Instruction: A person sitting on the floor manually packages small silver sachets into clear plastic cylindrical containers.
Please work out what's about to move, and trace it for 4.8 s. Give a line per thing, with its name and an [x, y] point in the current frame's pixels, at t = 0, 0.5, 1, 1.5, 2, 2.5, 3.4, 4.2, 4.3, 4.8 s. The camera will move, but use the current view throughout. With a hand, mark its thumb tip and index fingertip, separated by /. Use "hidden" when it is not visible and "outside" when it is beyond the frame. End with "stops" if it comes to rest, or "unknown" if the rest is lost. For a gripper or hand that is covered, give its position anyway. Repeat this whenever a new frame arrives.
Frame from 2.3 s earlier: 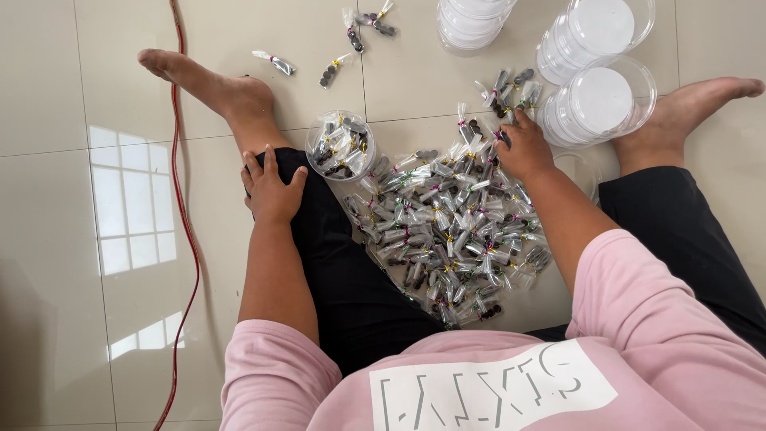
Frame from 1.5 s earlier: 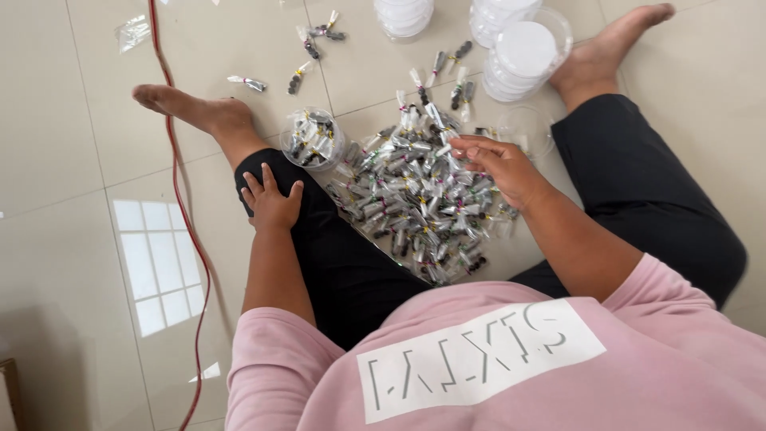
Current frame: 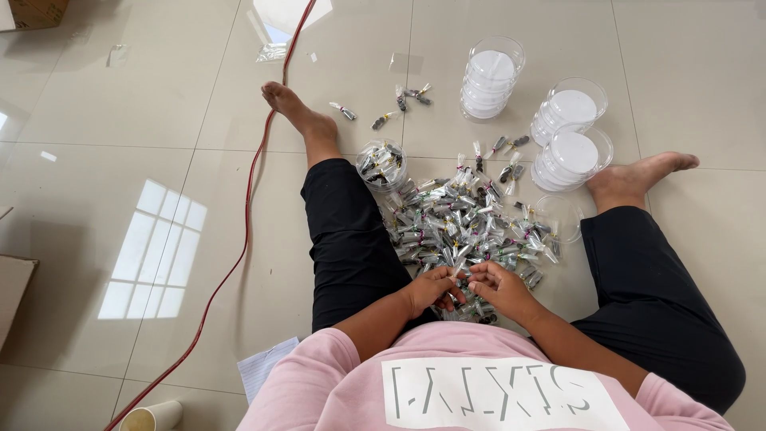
small silver sachet with yellow tie: [463, 277] [468, 285] stops
left hand: [451, 281]/[463, 274] [460, 291]/[467, 290] [459, 294]/[469, 291] [461, 292]/[466, 290] [461, 288]/[467, 278] [465, 294]/[465, 285] stops
right hand: [472, 286]/[470, 270] [469, 291]/[466, 282] [469, 284]/[471, 280] [473, 286]/[474, 290] stops

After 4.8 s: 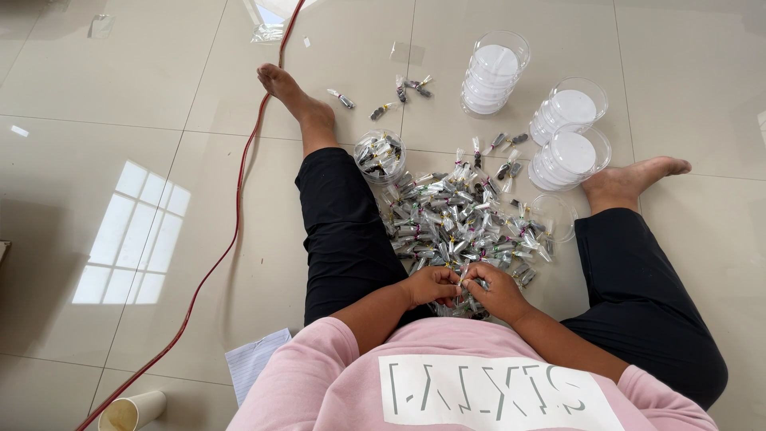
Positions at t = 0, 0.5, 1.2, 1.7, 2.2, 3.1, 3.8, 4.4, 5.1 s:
left hand: [458, 293]/[461, 284] [459, 290]/[461, 280] [454, 283]/[462, 275] [454, 286]/[452, 275] [456, 288]/[454, 276] [459, 292]/[455, 279] [457, 281]/[457, 282] stops
right hand: [467, 284]/[468, 283] [465, 281]/[465, 280] [466, 282]/[465, 281] [468, 283]/[462, 279] [464, 282]/[464, 278] [462, 284]/[462, 287] [460, 290]/[462, 289] [462, 287]/[463, 285] [461, 285]/[452, 270]

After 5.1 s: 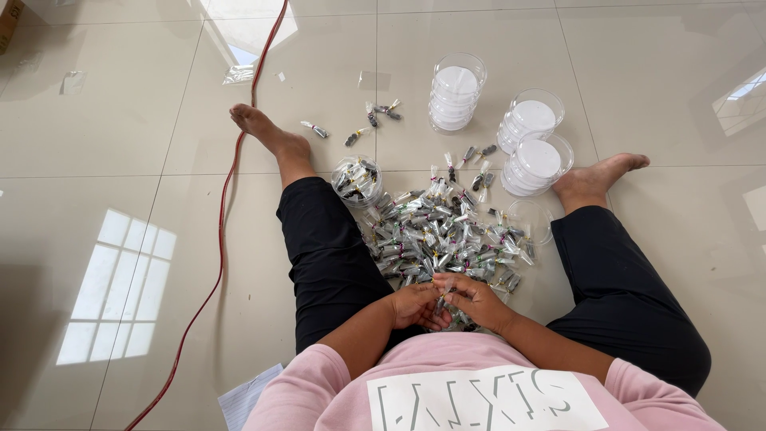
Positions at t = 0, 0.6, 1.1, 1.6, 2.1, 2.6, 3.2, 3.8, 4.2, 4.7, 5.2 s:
left hand: [442, 288]/[445, 293] [441, 292]/[444, 297] [441, 296]/[443, 297] [445, 299]/[444, 295] [444, 302]/[442, 298] [447, 302]/[444, 298] [444, 300]/[442, 296] [443, 300]/[442, 296] [444, 298]/[444, 293] [442, 303]/[441, 296] [442, 305]/[442, 303]
right hand: [445, 295]/[435, 281] [449, 293]/[445, 288] [451, 292]/[449, 291] [452, 293]/[453, 295] stops

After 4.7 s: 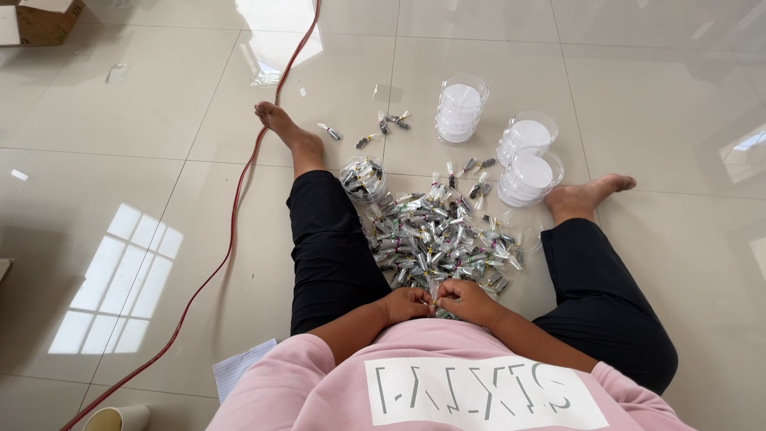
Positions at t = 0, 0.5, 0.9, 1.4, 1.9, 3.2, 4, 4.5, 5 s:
left hand: [433, 309]/[432, 303] [433, 312]/[432, 310] [433, 315]/[433, 312] [433, 313]/[432, 308] [434, 308]/[433, 302] [433, 292]/[432, 298] [441, 310]/[441, 308] [438, 307]/[441, 306] [436, 301]/[439, 300]

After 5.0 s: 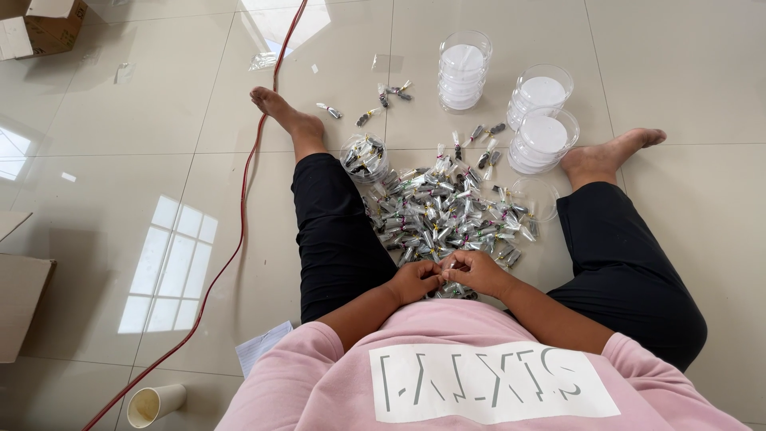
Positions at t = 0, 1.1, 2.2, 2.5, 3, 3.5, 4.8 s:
small silver sachet with yellow tie: [443, 272] [426, 231] [337, 161] hidden hidden hidden hidden
left hand: [440, 280]/[443, 279] [425, 232]/[426, 229] [340, 160]/[333, 145] [339, 156]/[317, 134] [281, 147]/[218, 137] [320, 118]/[265, 90] [375, 147]/[357, 129]
right hand: [442, 276]/[447, 276] [453, 252]/[454, 253] [456, 275]/[449, 273] [455, 273]/[448, 269] [640, 223]/[618, 150] [566, 219]/[558, 197] [535, 237]/[541, 220]

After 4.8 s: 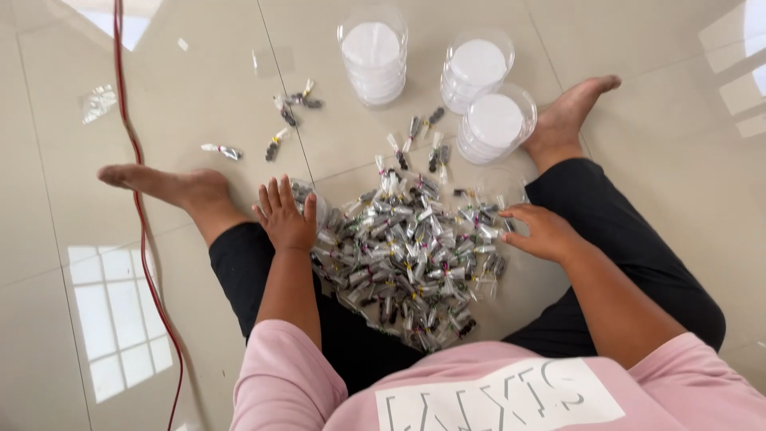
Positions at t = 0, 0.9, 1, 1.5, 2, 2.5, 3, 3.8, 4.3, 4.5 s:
clear round container filled with sachets: [302, 210] [302, 210] [302, 210] [302, 210] [296, 211] [305, 216] [300, 222] [320, 336] [354, 334] [393, 313]
clear round plastic lid: [503, 192] [503, 192] [503, 192] [483, 193] [484, 193] [499, 212] [518, 275] [524, 411] [483, 374] [463, 345]
left hand: [312, 195]/[284, 178] [317, 191]/[303, 193] [317, 192]/[302, 196] [321, 190]/[302, 192] [275, 208]/[260, 196] [278, 222]/[269, 203] [263, 228]/[261, 219] [284, 331]/[289, 312] [315, 330]/[317, 315] [360, 305]/[360, 290]
right hand: [503, 238]/[503, 215] [480, 222]/[496, 185] [476, 222]/[489, 187] [474, 208]/[492, 178] [471, 204]/[491, 181] [490, 195]/[491, 185] [522, 229]/[505, 225] [543, 398]/[471, 356] [485, 355]/[443, 297] [460, 320]/[440, 259]

